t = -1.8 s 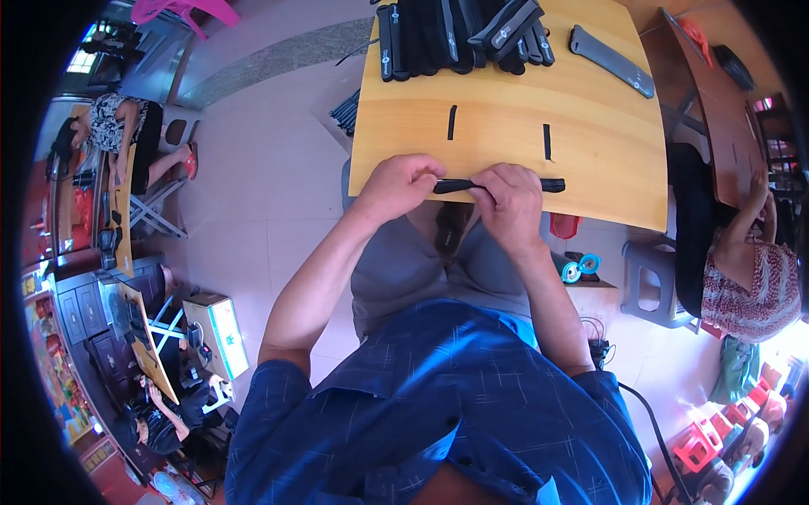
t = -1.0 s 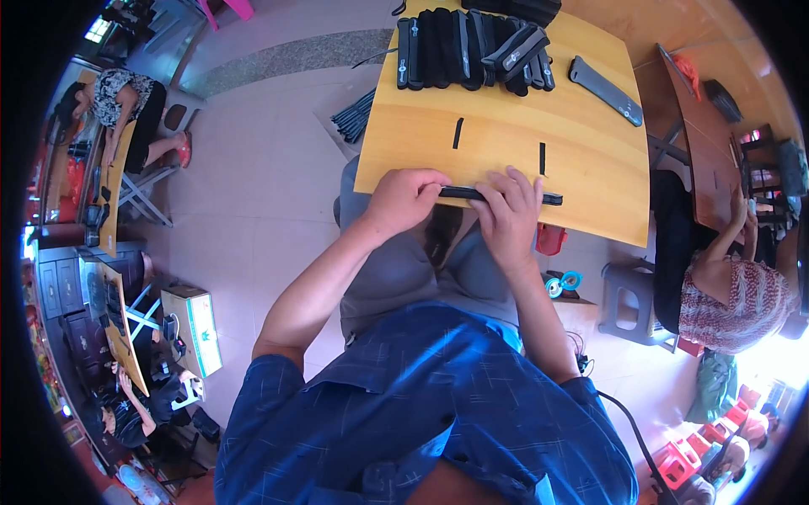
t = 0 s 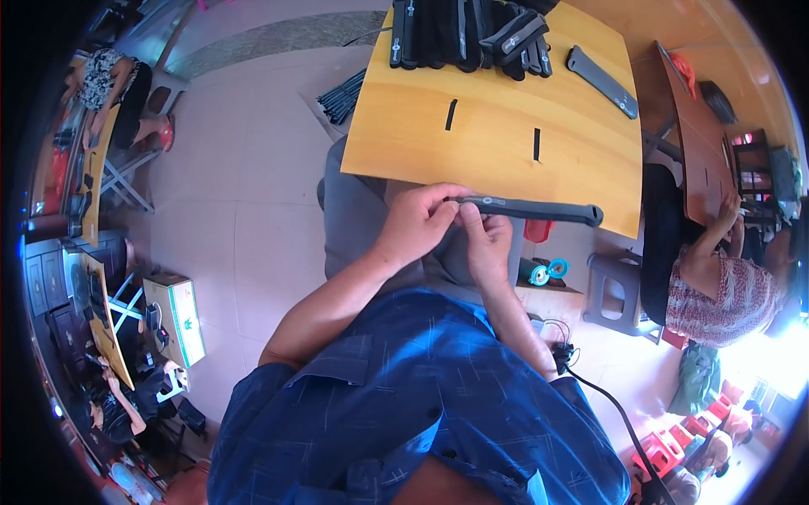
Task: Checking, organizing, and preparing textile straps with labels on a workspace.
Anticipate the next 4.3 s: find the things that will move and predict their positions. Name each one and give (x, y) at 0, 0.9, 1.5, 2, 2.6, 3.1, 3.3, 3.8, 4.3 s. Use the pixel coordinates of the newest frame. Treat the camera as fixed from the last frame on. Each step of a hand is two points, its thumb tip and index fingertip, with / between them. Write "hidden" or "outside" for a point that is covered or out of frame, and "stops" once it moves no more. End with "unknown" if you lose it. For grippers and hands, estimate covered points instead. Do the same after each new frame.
grey strap with white logo: (527, 208) (532, 184) (530, 179) (524, 184) (425, 219) (440, 184) (416, 162) (422, 156) (411, 155)
black strap with buckle: hidden hidden hidden hidden (351, 159) (177, 166) (233, 149) (299, 167) (344, 253)
small thin metal pick: hidden hidden (463, 217) (462, 211) (286, 91) (155, 156) (178, 166) (254, 145) (328, 159)
left hand: (455, 206)/(469, 195) (447, 210)/(476, 200) (467, 228)/(482, 207) (470, 221)/(472, 217) (304, 99)/(302, 112) (153, 167)/(160, 176) (180, 164)/(184, 174) (260, 149)/(268, 159) (336, 171)/(349, 193)
right hand: (467, 205)/(458, 203) (470, 214)/(470, 208) (479, 223)/(467, 219) (469, 227)/(459, 224) (454, 283)/(463, 294) (453, 258)/(445, 266) (432, 219)/(417, 232) (466, 196)/(430, 214) (396, 230)/(396, 210)

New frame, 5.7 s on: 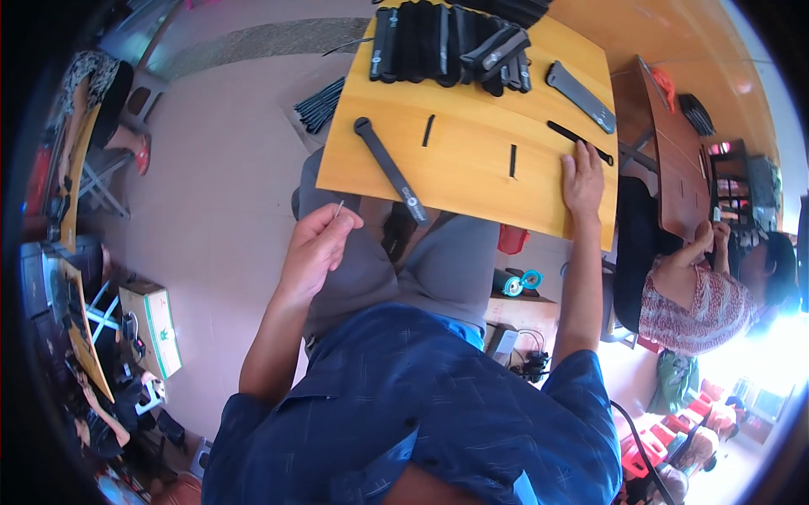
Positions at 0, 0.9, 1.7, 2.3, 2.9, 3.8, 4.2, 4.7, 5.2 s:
grey strap with white logo: (391, 170) (409, 173) (424, 228) (429, 188) (444, 190) (442, 190) (435, 191) (427, 190) (426, 190)
small thin metal pick: (339, 208) hidden hidden (370, 186) hidden hidden hidden hidden (369, 184)
left hand: (347, 216)/(356, 228) (411, 258)/(403, 230) (395, 207)/(402, 212) (362, 189)/(361, 190) (395, 192)/(395, 190) (391, 185)/(390, 186) (380, 186)/(387, 182) (365, 185)/(373, 181) (362, 183)/(371, 177)
right hand: (566, 155)/(580, 141) (419, 202)/(424, 206) (424, 245)/(440, 238) (425, 191)/(424, 180) (417, 199)/(421, 183) stops

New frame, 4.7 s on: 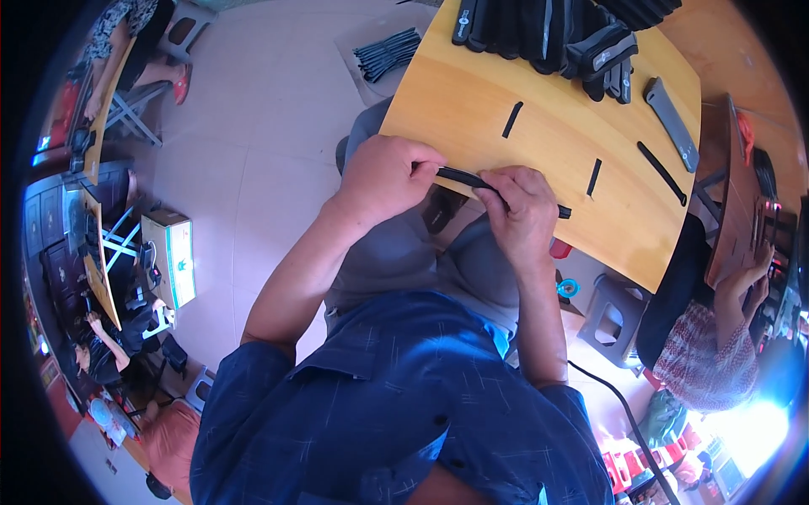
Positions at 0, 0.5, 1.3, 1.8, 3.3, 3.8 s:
grey strap with white logo: (502, 191) (501, 190) (503, 188) (502, 189) (564, 237) (564, 222)
small thin metal pick: hidden (434, 162) hidden hidden hidden (485, 233)
left hand: (430, 164)/(439, 160) (426, 159)/(437, 154) (423, 156)/(435, 156) (423, 161)/(430, 161) (463, 228)/(486, 218) (464, 226)/(486, 225)
right hand: (484, 192)/(489, 178) (485, 192)/(489, 177) (482, 192)/(486, 178) (480, 194)/(484, 180) (480, 228)/(478, 216) (481, 232)/(469, 222)

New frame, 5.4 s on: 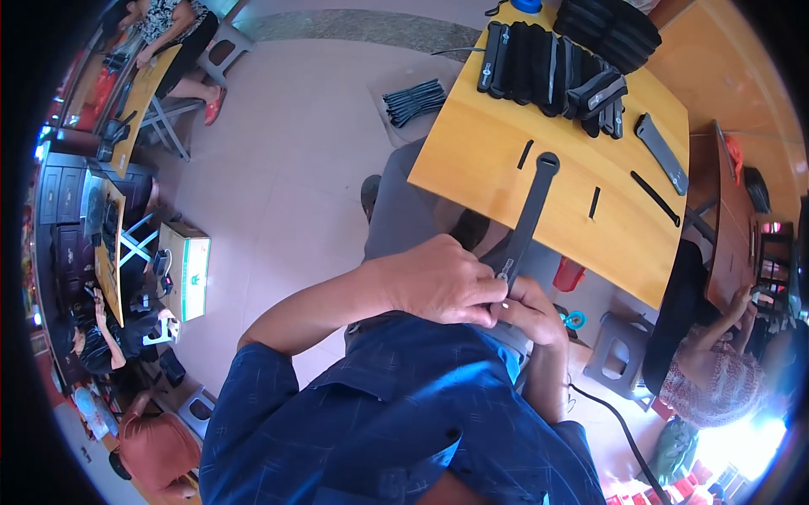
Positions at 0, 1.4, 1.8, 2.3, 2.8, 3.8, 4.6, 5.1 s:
grey strap with white logo: (530, 218) (465, 271) (498, 338) (630, 315) (528, 207) (531, 192) stops
black strap with buckle: hidden (454, 305) (369, 259) (229, 176) (308, 184) (528, 282) (640, 229) (640, 232)
left hand: (491, 316)/(477, 298) (432, 306)/(403, 292) (300, 221)/(286, 224) (202, 179)/(207, 177) (259, 196)/(260, 206) (475, 334)/(444, 325) (484, 280)/(467, 289) (474, 260)/(460, 268)
right hand: (496, 306)/(484, 303) (500, 343)/(488, 362) (556, 384)/(548, 391) (593, 369)/(574, 367) (496, 226)/(474, 231) (560, 279)/(527, 277) (640, 247)/(635, 247) (634, 237)/(647, 232)

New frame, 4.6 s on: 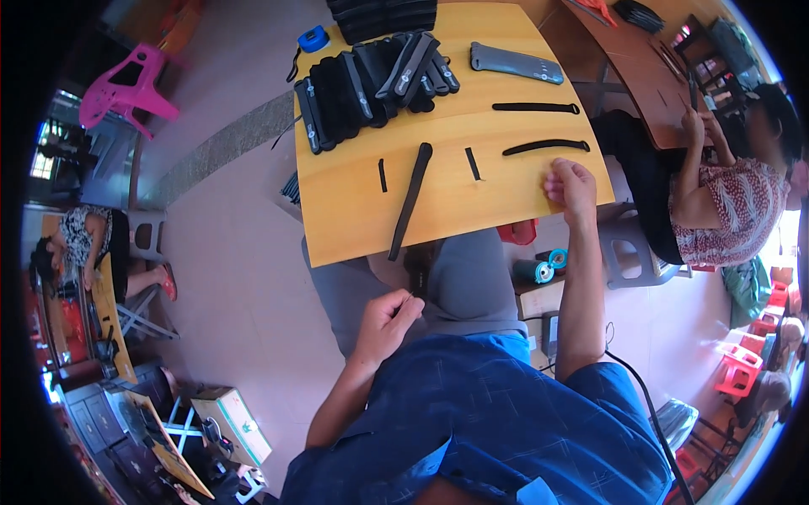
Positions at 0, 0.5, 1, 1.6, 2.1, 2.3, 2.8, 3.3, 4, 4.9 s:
grey strap with white logo: (411, 199) (411, 199) (411, 199) (411, 199) (425, 207) (432, 209) (432, 212) (434, 219) stops
black strap with buckle: (546, 144) (546, 147) (547, 125) stops
left hand: (421, 300)/(416, 314) (402, 290)/(398, 302) (404, 287)/(400, 300) (401, 266)/(375, 249) (387, 236)/(376, 226) (371, 240)/(364, 236) (364, 241)/(363, 238) (379, 239)/(379, 229) (385, 237)/(383, 220) (367, 237)/(378, 227)
right hand: (557, 159)/(553, 163) (543, 157)/(552, 143) (533, 142)/(549, 125) (484, 171)/(485, 141) (426, 217)/(416, 208) (427, 220)/(419, 206) (400, 226)/(397, 212) (403, 232)/(401, 220) stops

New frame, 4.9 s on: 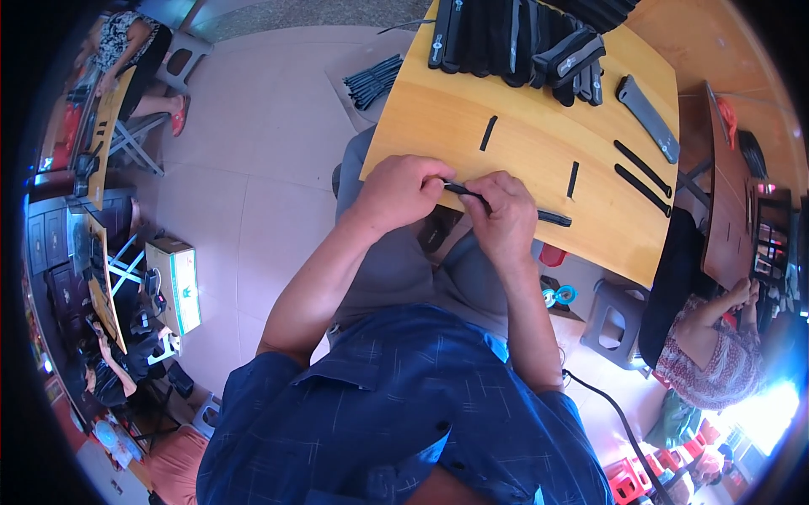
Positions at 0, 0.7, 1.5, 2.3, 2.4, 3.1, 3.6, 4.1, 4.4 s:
grey strap with white logo: (508, 206) (507, 205) (510, 206) (523, 232) (522, 232) (528, 233) (528, 251) (510, 244) (480, 238)
small thin metal pick: hidden (443, 180) (446, 192) hidden hidden (459, 253) hidden hidden hidden
left hand: (433, 182)/(447, 178) (433, 179)/(447, 176) (439, 189)/(452, 185) (454, 233)/(473, 230) (454, 234)/(472, 231) (468, 264)/(474, 255) (477, 298)/(466, 282) (474, 311)/(456, 309) (455, 305)/(439, 300)
right hand: (469, 198)/(473, 190) (470, 197)/(473, 189) (470, 218)/(482, 204) (486, 232)/(467, 241) (484, 234)/(465, 243) (484, 252)/(472, 253) (483, 293)/(471, 298) (491, 306)/(466, 306) (460, 335)/(454, 327)

